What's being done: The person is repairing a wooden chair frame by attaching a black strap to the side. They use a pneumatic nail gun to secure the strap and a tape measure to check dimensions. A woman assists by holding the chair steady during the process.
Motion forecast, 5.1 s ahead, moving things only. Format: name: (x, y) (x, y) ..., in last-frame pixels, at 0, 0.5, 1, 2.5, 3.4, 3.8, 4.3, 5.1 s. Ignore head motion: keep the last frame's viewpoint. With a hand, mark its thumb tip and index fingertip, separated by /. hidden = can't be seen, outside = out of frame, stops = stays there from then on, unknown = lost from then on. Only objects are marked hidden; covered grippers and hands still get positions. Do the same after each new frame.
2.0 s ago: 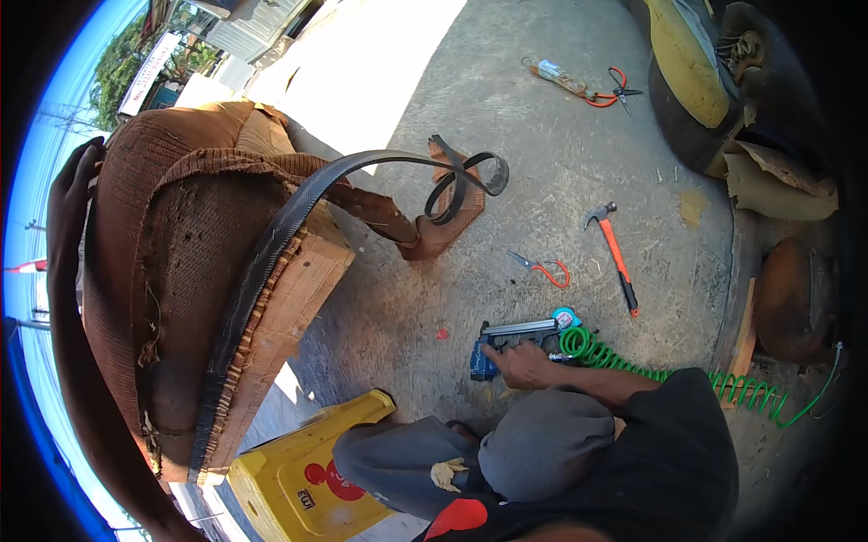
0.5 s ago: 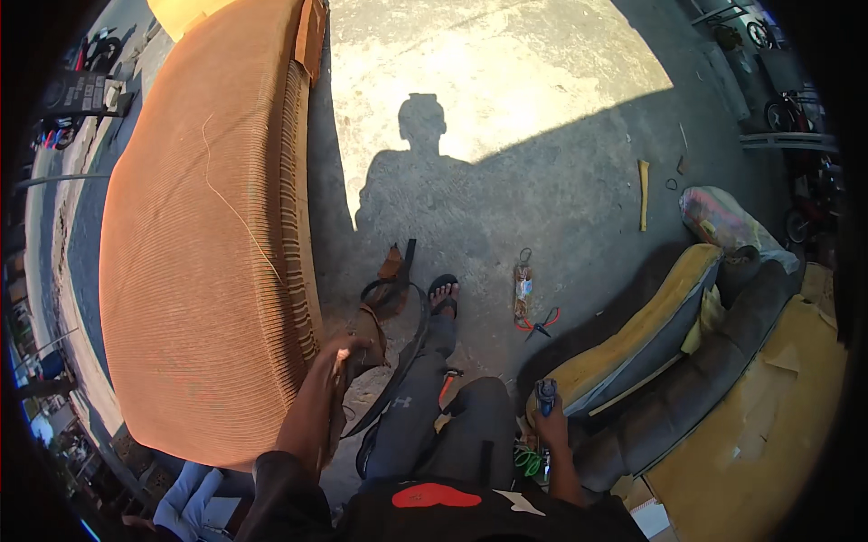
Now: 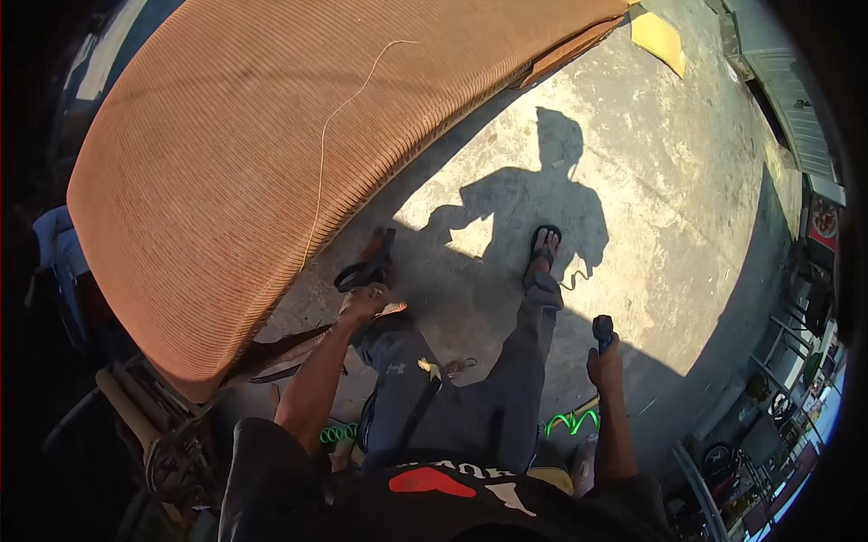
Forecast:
blue pneumatic nail gun: (602, 337) (584, 171) (565, 178) (565, 178) (565, 178) (565, 178) hidden hidden
long black strap: (358, 278) (358, 278) (358, 278) (363, 322) (496, 149) (399, 278) (382, 350) (382, 350)
brown fabric strip: (332, 325) (365, 288) (384, 249) (287, 111) (431, 104) (343, 162) (350, 244) (360, 248)
green coiled air hose: (563, 424) (339, 409) (384, 398) stops
left hand: (378, 311)/(376, 300) (423, 253)/(419, 251) (502, 262)/(494, 252) (364, 279)/(347, 268) (494, 95)/(491, 87) (476, 206)/(473, 212) (351, 247)/(347, 247) (395, 224)/(393, 219)
right hand: (594, 356)/(616, 334) (586, 179)/(585, 156) (479, 215)/(454, 193) (503, 28)/(487, 19) (461, 70)/(443, 66) (487, 80)/(475, 81) (520, 288)/(506, 299) (526, 321)/(514, 337)

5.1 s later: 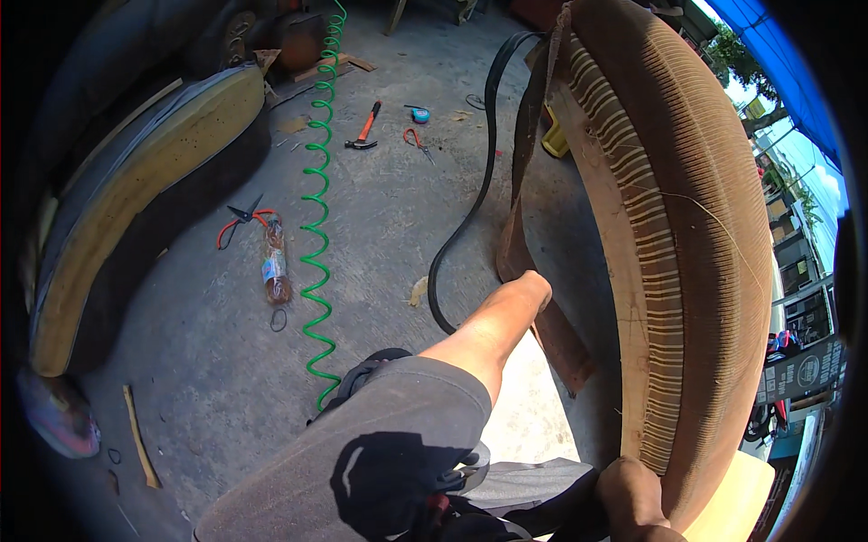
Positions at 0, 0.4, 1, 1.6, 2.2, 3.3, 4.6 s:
brown fabric strip: (515, 257) (519, 256) (533, 254) (524, 250) (537, 252) (526, 243) (563, 181)
left hand: (532, 310)/(531, 310) (517, 302)/(512, 299) (527, 307)/(524, 304) (513, 301)/(511, 298) (512, 300)/(515, 299) (507, 296)/(503, 298) (68, 216)/(88, 253)
right hand: (580, 493)/(600, 473) (585, 507)/(605, 489) (581, 499)/(599, 484) (581, 483)/(595, 469) (518, 445)/(516, 434) (513, 421)/(510, 405) (685, 459)/(669, 458)

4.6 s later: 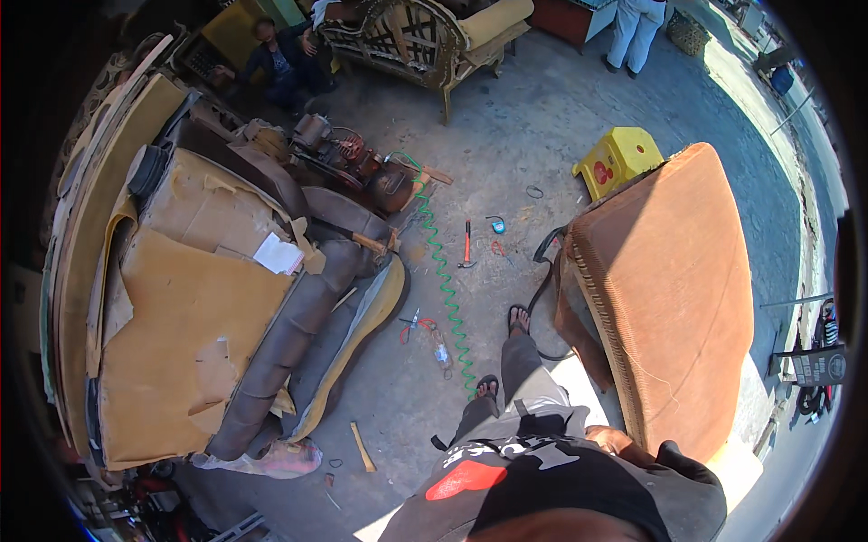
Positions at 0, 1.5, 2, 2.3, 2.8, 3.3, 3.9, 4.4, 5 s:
brown upholstered wooden sofa frame: (665, 298) (665, 298) (665, 298) (665, 298) (665, 298) (665, 298) (665, 298) (665, 298) (645, 334)
yellow plastic stool: (617, 163) (617, 163) (617, 163) (615, 190) (568, 149) (503, 126) stops
left hand: (423, 418)/(422, 418) (535, 111)/(535, 109) (626, 160)/(625, 161) (637, 175)/(636, 168) (586, 127)/(580, 122) (517, 123)/(515, 115) (554, 301)/(558, 320) (531, 246)/(526, 248) (520, 259)/(516, 257)
right hand: (595, 447)/(590, 445) (577, 183)/(578, 184) (565, 238)/(566, 245) (566, 241)/(567, 251) (575, 249)/(576, 254) (577, 248)/(579, 253) (559, 310)/(561, 313) (522, 340)/(522, 346) (550, 279)/(565, 261)

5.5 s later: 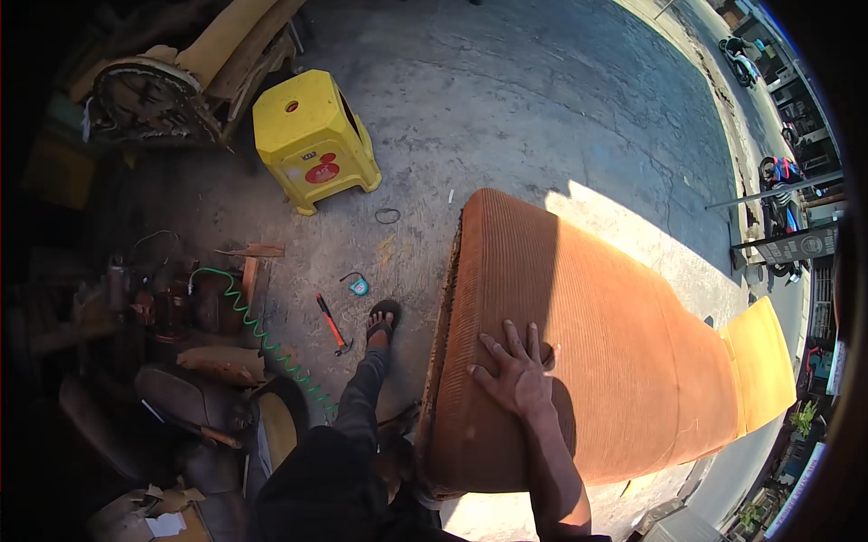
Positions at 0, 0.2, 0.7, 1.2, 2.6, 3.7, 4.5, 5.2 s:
brown upholstered wooden sofa frame: (590, 352) (580, 336) (589, 297) (667, 323) (640, 324) (616, 266) stops
long black strap: hidden hidden hidden hidden (475, 269) (529, 373) (529, 377) (569, 319)
brown fabric strip: hidden hidden hidden (497, 359) (557, 342) (635, 384) (675, 254) (665, 289)
left hand: (397, 320)/(391, 320) (399, 313)/(395, 318) (478, 383)/(489, 400) (491, 382)/(500, 412) (549, 312)/(539, 315) (575, 384)/(584, 370) (563, 378)/(556, 359) (562, 247)/(541, 218)
right hand: (476, 371)/(490, 337) (483, 323)/(489, 296) (581, 202)/(571, 196) (683, 253)/(660, 216) (676, 321)/(688, 297) (661, 434)/(653, 409) (737, 259)/(729, 243) (711, 327)/(704, 326)

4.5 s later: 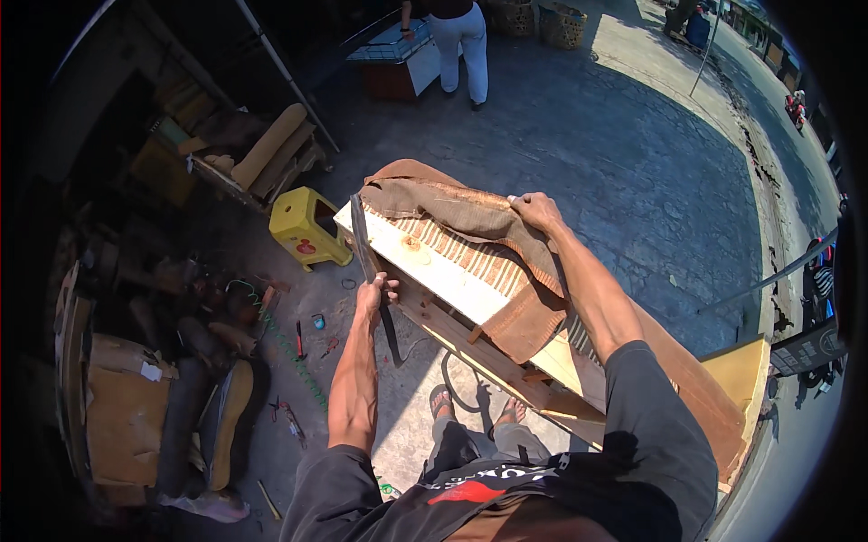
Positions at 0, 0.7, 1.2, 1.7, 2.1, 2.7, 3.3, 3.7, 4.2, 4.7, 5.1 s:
long black strap: (378, 291) (391, 245) stops
brown fabric strip: (486, 224) (476, 246) (475, 246) (498, 240) (529, 253) (570, 287) (612, 303) (611, 319) (598, 291) stops
left hand: (381, 276)/(388, 275) (366, 194)/(366, 187) (388, 181)/(389, 175) (409, 163)/(409, 157) (440, 191)/(432, 173) (643, 413)/(635, 395) (701, 374)/(675, 369) (698, 408)/(695, 410) outside/(541, 541) outside outside
right hand: (514, 205)/(525, 205) (536, 282)/(539, 289) (546, 257)/(550, 269) (573, 270)/(582, 288) (636, 285)/(646, 293) (673, 341)/(675, 347) (711, 376)/(704, 369) (694, 367)/(694, 374) (699, 375)/(695, 374) (565, 522)/(564, 513) (494, 535)/(493, 530)

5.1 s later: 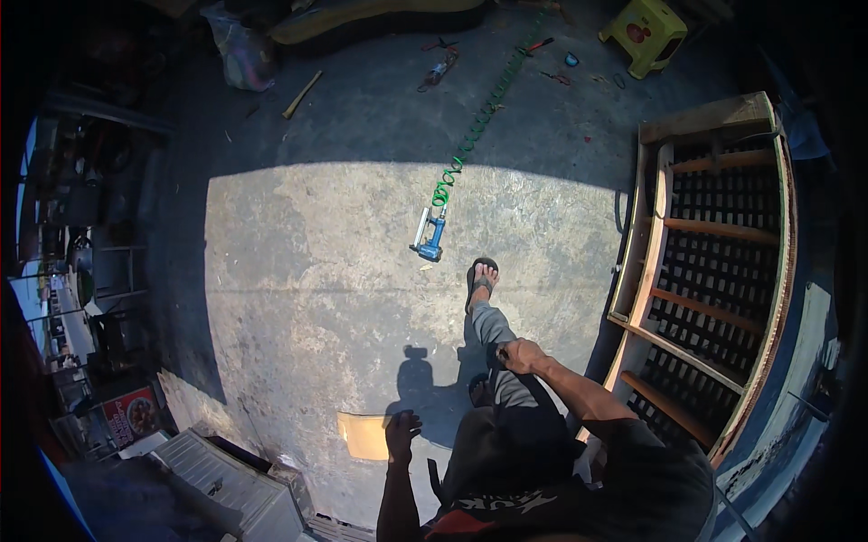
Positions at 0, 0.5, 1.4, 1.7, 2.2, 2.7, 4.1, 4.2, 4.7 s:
blue pneumatic nail gun: (430, 236) (434, 226) (629, 438) (592, 467) (717, 436) (713, 448) (695, 454) stops
brown fabric strip: (773, 329) (773, 329) (773, 329) (773, 329) (773, 329) (721, 368) (720, 370) (718, 366) (710, 374)
green coiled air hose: (481, 119) (450, 192) (553, 138) (625, 210) (721, 220) (705, 301) (668, 302) (668, 301) (669, 293)
left hand: (405, 412)/(410, 411) (420, 445)/(429, 451) (394, 170)/(395, 175) (620, 151)/(614, 156) (785, 335)/(779, 336) (720, 433)/(714, 443) (699, 448)/(688, 456) (692, 450)/(684, 454) (682, 460)/(680, 461)
right hand: (501, 354)/(500, 348) (433, 247)/(430, 244) (617, 427)/(611, 423) (588, 454)/(579, 451) (701, 425)/(694, 425) (707, 437)/(705, 432) (699, 445)/(683, 440) stops

